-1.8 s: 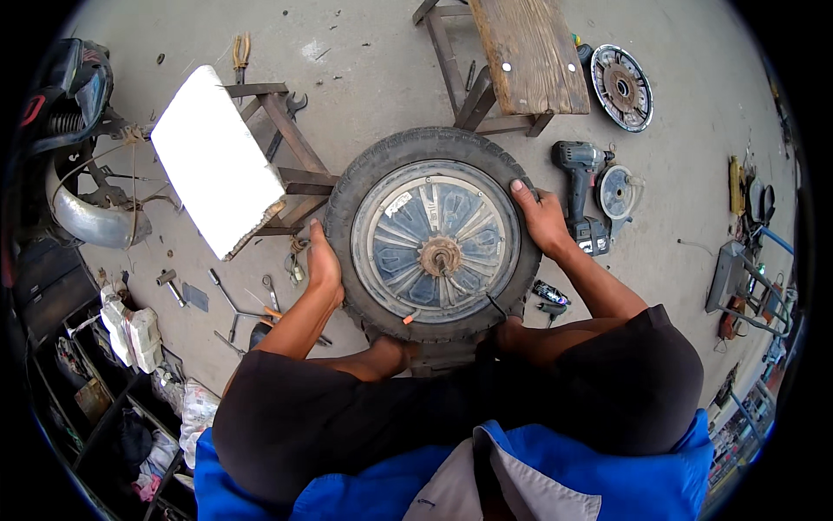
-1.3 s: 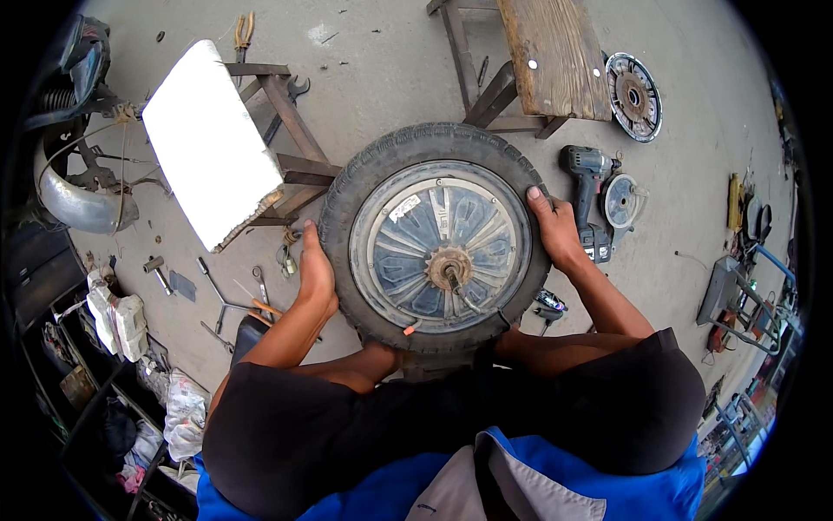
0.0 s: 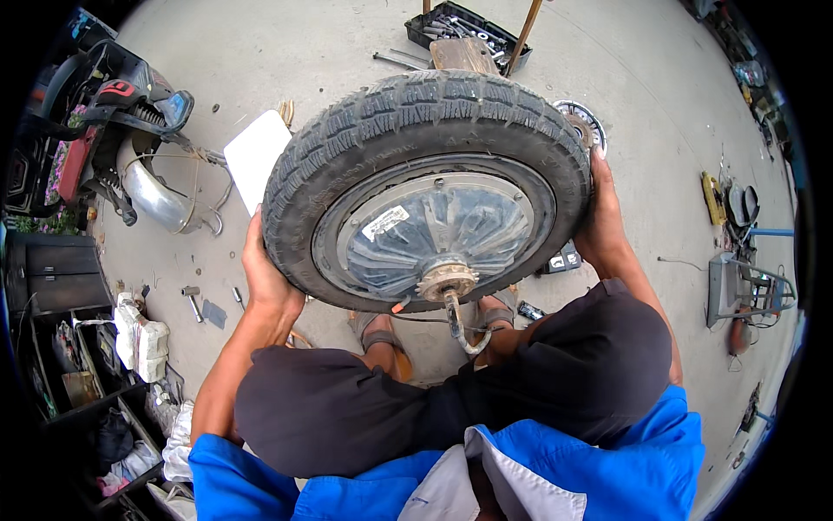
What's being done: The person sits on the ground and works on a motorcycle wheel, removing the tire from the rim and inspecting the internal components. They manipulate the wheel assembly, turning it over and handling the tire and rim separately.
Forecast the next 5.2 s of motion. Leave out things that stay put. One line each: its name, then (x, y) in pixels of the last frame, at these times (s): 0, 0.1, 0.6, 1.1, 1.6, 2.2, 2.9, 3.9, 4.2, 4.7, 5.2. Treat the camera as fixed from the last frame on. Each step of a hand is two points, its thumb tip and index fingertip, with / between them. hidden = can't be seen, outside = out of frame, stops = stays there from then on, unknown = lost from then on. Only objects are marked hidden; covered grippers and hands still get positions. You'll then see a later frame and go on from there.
hub motor wheel with black tire: (429, 202) (425, 177) (396, 180) (372, 142) (368, 128) (377, 132) (375, 135) (370, 132) (374, 131) stops
left hand: (256, 212)/(290, 191) (227, 203)/(266, 177) (217, 162)/(256, 144) (239, 136)/(260, 113) (271, 134)/(273, 110) (289, 129)/(271, 109) (282, 125)/(273, 117) stops
right hand: (596, 146)/(546, 145) (617, 129)/(558, 125) (545, 116)/(506, 73) (477, 91)/(470, 62) (456, 90)/(457, 60) (453, 89)/(451, 61) (459, 82)/(454, 59) stops

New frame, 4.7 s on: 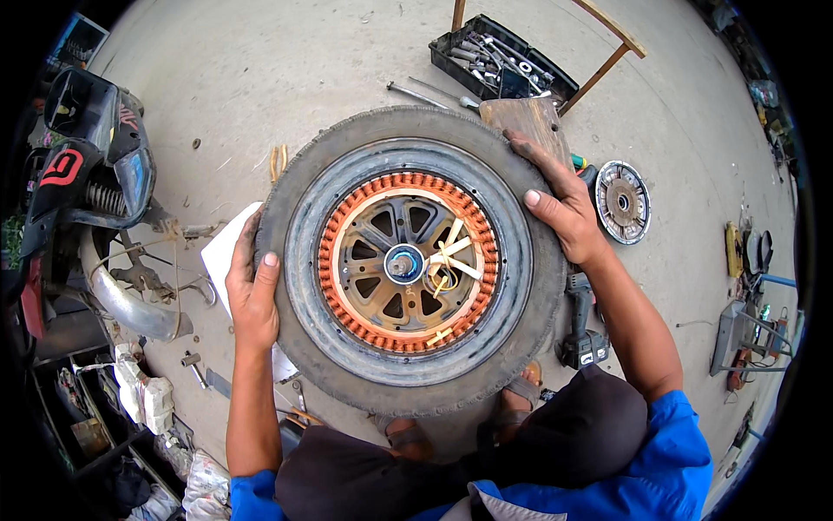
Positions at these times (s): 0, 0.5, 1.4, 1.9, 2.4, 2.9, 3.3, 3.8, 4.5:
left hand: (273, 249)/(259, 215) (272, 250)/(259, 214) (430, 261)/(360, 151) (402, 244)/(368, 173) (399, 243)/(370, 184) (410, 267)/(320, 174) (283, 219)/(272, 197) (285, 225)/(279, 195) (291, 201)/(285, 189)
right hand: (530, 196)/(516, 146) (530, 195)/(516, 145) (529, 196)/(514, 147) (536, 195)/(516, 142) (541, 196)/(519, 144) (542, 195)/(522, 146) (542, 191)/(527, 138) (536, 188)/(531, 143) (543, 207)/(563, 217)

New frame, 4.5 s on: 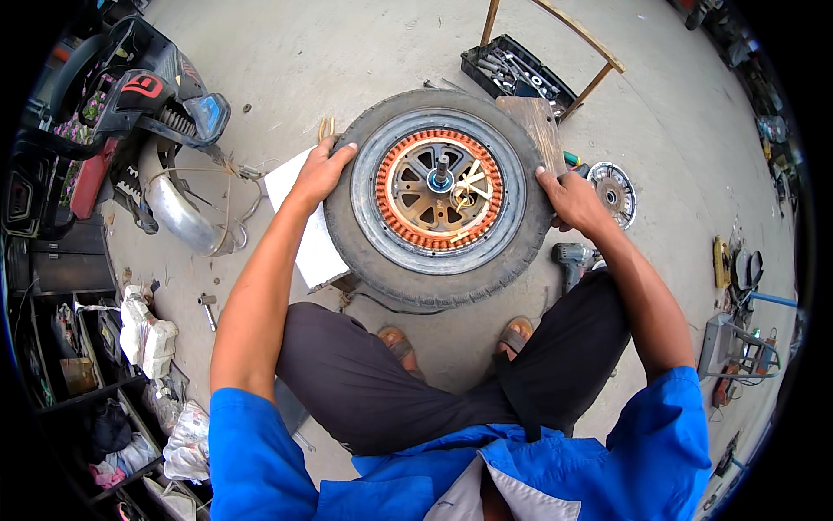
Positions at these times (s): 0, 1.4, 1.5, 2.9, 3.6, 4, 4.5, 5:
hub motor wheel with black tire: (439, 193) (446, 158) (443, 157) (440, 162) stops
left hand: (354, 144)/(343, 142) (208, 163)/(249, 145) (207, 161)/(248, 145) (256, 143)/(282, 170) (255, 151)/(271, 179) stops
right hand: (537, 171)/(554, 188) (600, 170)/(556, 135) (597, 167)/(555, 133) (571, 152)/(544, 133) (559, 152)/(532, 134) stops

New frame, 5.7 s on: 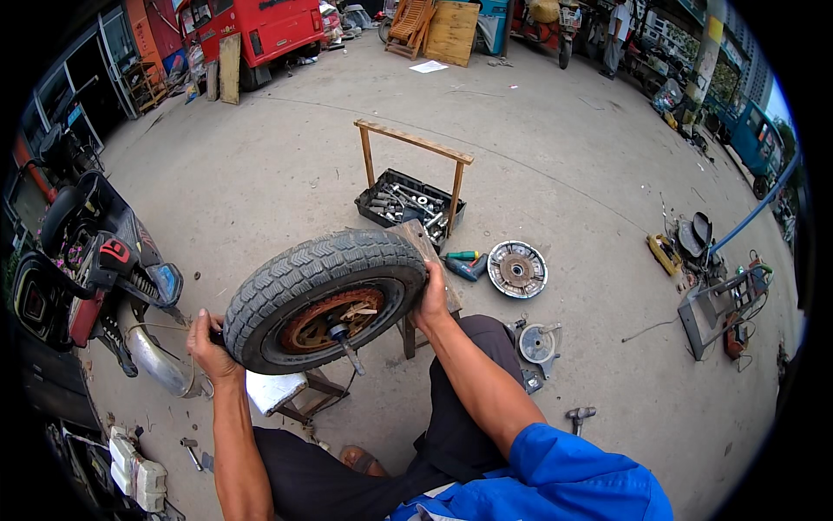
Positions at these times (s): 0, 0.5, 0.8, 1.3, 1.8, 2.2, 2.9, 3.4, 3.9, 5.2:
hub motor wheel with black tire: (325, 305) (325, 305) (325, 306) (324, 302) (325, 301) (323, 299) (327, 308) (331, 317) (332, 322) (337, 325)
left hand: (197, 310)/(212, 329) (197, 311)/(212, 329) (197, 310)/(212, 329) (200, 309)/(212, 328) (199, 308)/(213, 327) (199, 304)/(213, 323) (187, 297)/(208, 316) (198, 301)/(219, 314) (215, 292)/(236, 312) (261, 299)/(251, 310)
right hand: (426, 260)/(401, 257) (426, 259)/(400, 256) (427, 259)/(401, 255) (431, 256)/(403, 252) (431, 255)/(404, 251) (433, 253)/(406, 248) (426, 250)/(404, 252) (413, 251)/(413, 265) (396, 252)/(418, 274) (397, 276)/(420, 280)

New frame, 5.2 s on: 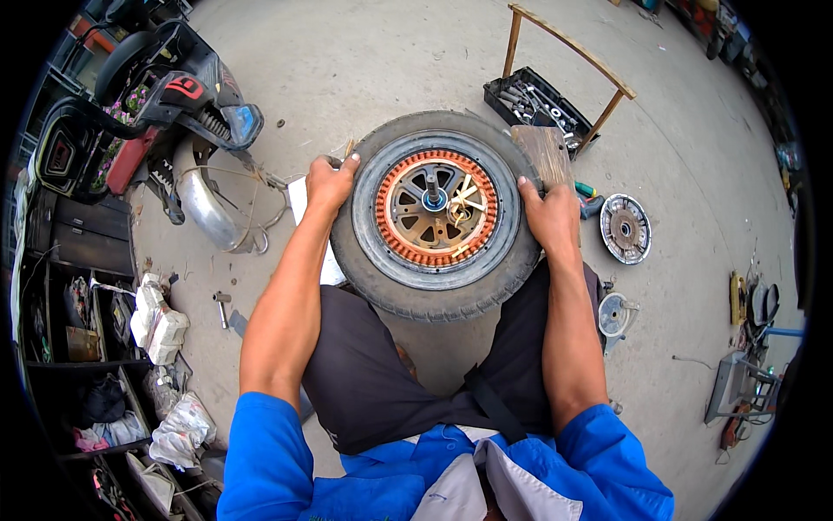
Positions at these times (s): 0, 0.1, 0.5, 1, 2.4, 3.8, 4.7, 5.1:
left hand: (355, 158)/(337, 167) (355, 158)/(338, 168) (360, 160)/(342, 168) (367, 155)/(343, 160) (377, 160)/(349, 166) (376, 164)/(350, 171) (378, 143)/(368, 137) (466, 153)/(450, 193)
right hand: (525, 181)/(544, 196) (526, 182)/(544, 199) (527, 184)/(547, 202) (448, 159)/(473, 141) (398, 170)/(424, 199) (409, 173)/(430, 197) (496, 138)/(499, 131) (488, 151)/(489, 133)

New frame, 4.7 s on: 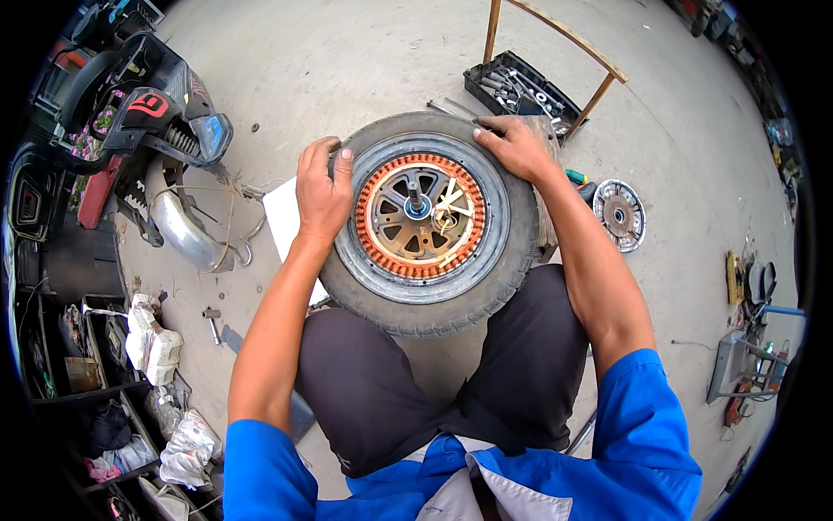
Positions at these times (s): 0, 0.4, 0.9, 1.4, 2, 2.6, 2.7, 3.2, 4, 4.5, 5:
hub motor wheel with black tire: (423, 219) (425, 216) (433, 202) (431, 209) (424, 218) (418, 218) (417, 219) (414, 221) (402, 223) (400, 223) (411, 222)
left hand: (351, 149)/(341, 142) (447, 157)/(433, 201) (444, 148)/(420, 202) (443, 143)/(422, 198) (317, 170)/(318, 168) (325, 192)/(306, 179) stops
right hand: (479, 132)/(482, 123) (471, 146)/(471, 126) (467, 143)/(471, 123) (467, 141)/(470, 123) (488, 134)/(494, 125) (621, 254)/(618, 258) (621, 257)/(618, 261) (612, 248)/(607, 254) (608, 243)/(607, 239) (618, 235)/(612, 230) (621, 234)/(619, 228)

